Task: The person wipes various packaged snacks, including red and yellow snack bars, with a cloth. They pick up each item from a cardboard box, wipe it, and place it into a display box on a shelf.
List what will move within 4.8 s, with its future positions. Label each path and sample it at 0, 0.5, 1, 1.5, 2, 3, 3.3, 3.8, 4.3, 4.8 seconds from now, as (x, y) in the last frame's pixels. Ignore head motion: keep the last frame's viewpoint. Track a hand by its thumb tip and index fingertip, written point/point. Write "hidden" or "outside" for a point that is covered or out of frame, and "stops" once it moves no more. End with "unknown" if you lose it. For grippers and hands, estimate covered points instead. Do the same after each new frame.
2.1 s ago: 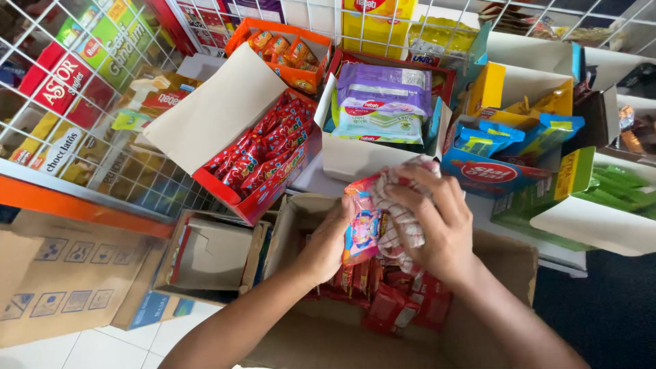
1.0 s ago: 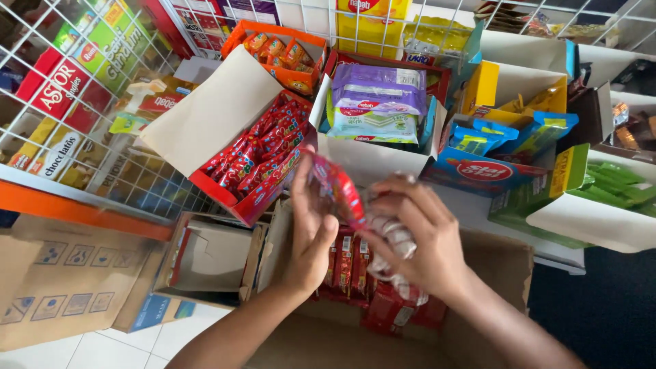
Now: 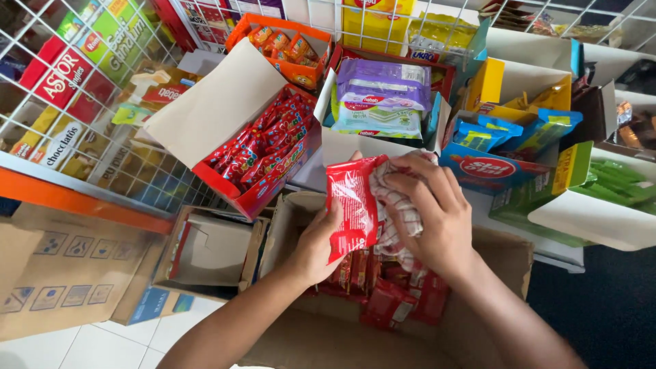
red and white checkered cloth: (398, 210) (407, 211) (401, 239) (396, 216) (413, 236) (331, 52) (298, 43) (288, 70) (319, 81) (316, 64)
red and pink Yupi gummy packet: (354, 207) (355, 201) (362, 181) (353, 216) (347, 208) (273, 143) (269, 147) (271, 158) (271, 168) hidden
left hand: (332, 201)/(358, 165) (325, 196)/(355, 175) (347, 206)/(319, 154) (325, 202)/(365, 188) (303, 201)/(338, 184) (229, 174)/(232, 166) (230, 179)/(231, 168) (236, 181)/(230, 170) (234, 181)/(232, 167) (261, 172)/(258, 157)
right hand: (386, 210)/(386, 185) (396, 204)/(396, 178) (368, 226)/(390, 195) (380, 214)/(373, 190) (382, 217)/(382, 189) (292, 112)/(275, 114) (259, 116)/(255, 111) (257, 132)/(263, 126) (291, 129)/(298, 129) (279, 108)/(278, 103)

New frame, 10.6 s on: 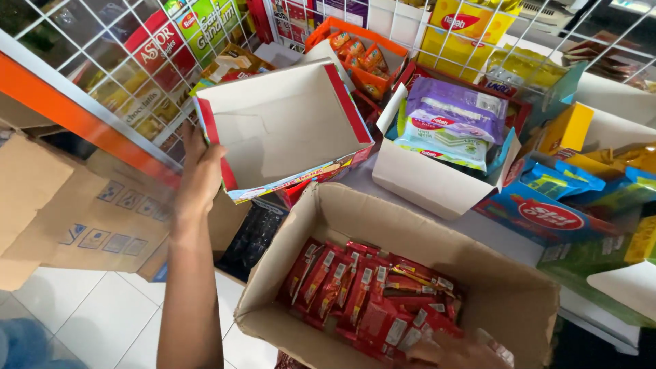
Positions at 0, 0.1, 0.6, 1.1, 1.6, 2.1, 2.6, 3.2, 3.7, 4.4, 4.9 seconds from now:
red and white checkered cloth: (492, 348) (488, 341) (451, 296) (448, 323) (467, 282) (449, 327) (457, 332) (461, 329) (479, 312) (431, 224) (446, 219)
red and pink Yupi gummy packet: (383, 328) (383, 328) (383, 328) (399, 308) (388, 293) (409, 254) (404, 262) (403, 267) (392, 260) (391, 206) (396, 186)
empty Beng-Beng display box: (282, 128) (284, 128) (305, 135) (305, 135) (305, 135) (305, 135) (292, 95) (310, 51) (318, 43) stops
left hand: (222, 145)/(205, 110) (226, 142)/(203, 110) (397, 243)/(418, 215) (401, 273)/(416, 245) (387, 267)/(396, 259) (388, 254)/(389, 229) (281, 149)/(274, 141) (306, 101)/(307, 66) (390, 253)/(400, 199) (366, 204)/(396, 199) (350, 190)/(382, 178)
right hand: outside outside (393, 297)/(388, 289) (406, 310)/(398, 295) (454, 309)/(431, 294) (426, 293)/(430, 261) (428, 290)/(434, 267) (427, 289)/(428, 271) (413, 275)/(426, 254) (420, 211)/(429, 184) (437, 213)/(441, 184)

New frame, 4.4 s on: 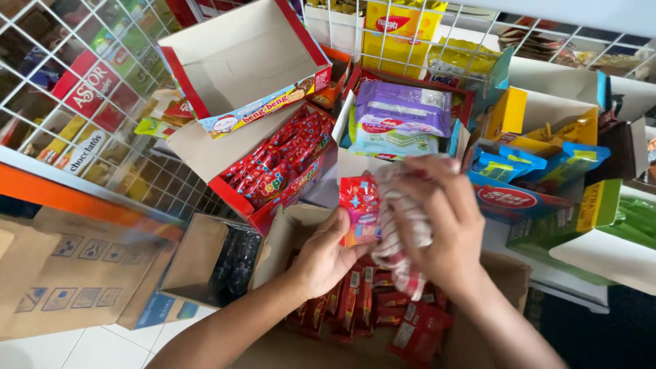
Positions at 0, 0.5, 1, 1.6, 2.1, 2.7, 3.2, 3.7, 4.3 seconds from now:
red and white checkered cloth: (403, 223) (417, 216) (442, 252) (406, 243) (400, 234) (423, 215) (389, 229) (384, 218) (430, 280)
red and pink Yupi gummy packet: (364, 210) (363, 190) (377, 204) (378, 205) (381, 202) (380, 213) (363, 204) (365, 207) (366, 240)
left hand: (339, 212)/(368, 201) (319, 203)/(350, 184) (326, 200)/(329, 170) (336, 215)/(376, 181) (334, 219)/(370, 179) (343, 228)/(385, 196) (322, 215)/(367, 178) (353, 228)/(358, 175) (324, 218)/(342, 180)
right hand: (391, 211)/(393, 185) (408, 211)/(405, 183) (411, 225)/(415, 194) (394, 244)/(381, 220) (386, 243)/(371, 225) (410, 209)/(408, 189) (378, 257)/(372, 222) (363, 253)/(379, 196) (404, 254)/(394, 217)

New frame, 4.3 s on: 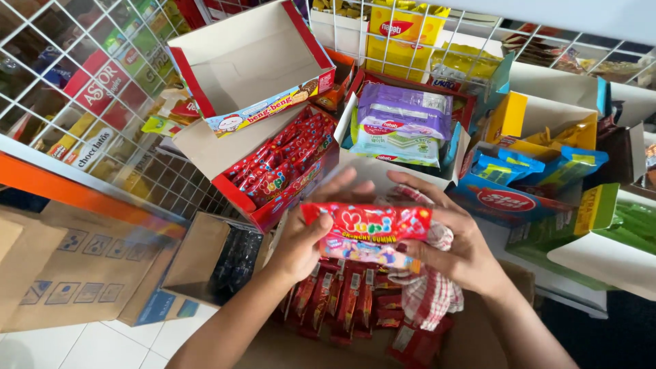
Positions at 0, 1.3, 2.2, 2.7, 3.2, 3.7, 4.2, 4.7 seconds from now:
red and white checkered cloth: (428, 277) (466, 240) (437, 242) (435, 243) stops
red and pink Yupi gummy packet: (366, 236) (265, 155) (284, 172) (272, 151) (291, 169) stops
left hand: (325, 213)/(343, 176) (270, 154)/(265, 135) (272, 170)/(273, 149) (248, 162)/(257, 129) (262, 182)/(274, 157) (271, 182)/(264, 168) (273, 178)/(272, 173) (265, 175)/(268, 176)
right hand: (403, 250)/(394, 214) (457, 229)/(481, 204) (424, 237)/(437, 211) (423, 241)/(434, 212) (419, 240)/(427, 215) stops

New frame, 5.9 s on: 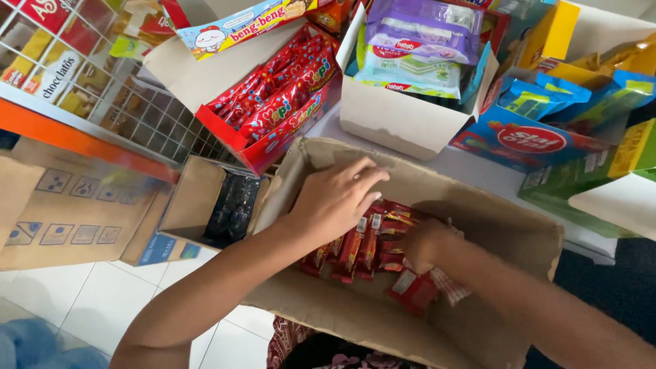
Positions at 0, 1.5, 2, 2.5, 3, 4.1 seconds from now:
red and white checkered cloth: (447, 279) (371, 238) (382, 197) (403, 182) (396, 192) (411, 230)
red and pink Yupi gummy packet: (415, 287) (349, 158) (363, 180) (364, 168) (353, 166) (352, 171)
left hand: (377, 195)/(382, 177) (314, 126)/(374, 125) (338, 157)/(383, 167) (328, 149)/(368, 151) (310, 152)/(350, 147) (317, 157)/(333, 149)
right hand: (421, 264)/(418, 254) (375, 259)/(352, 235) (379, 202)/(377, 173) (391, 195)/(391, 156) (391, 202)/(383, 173) (381, 206)/(390, 167)

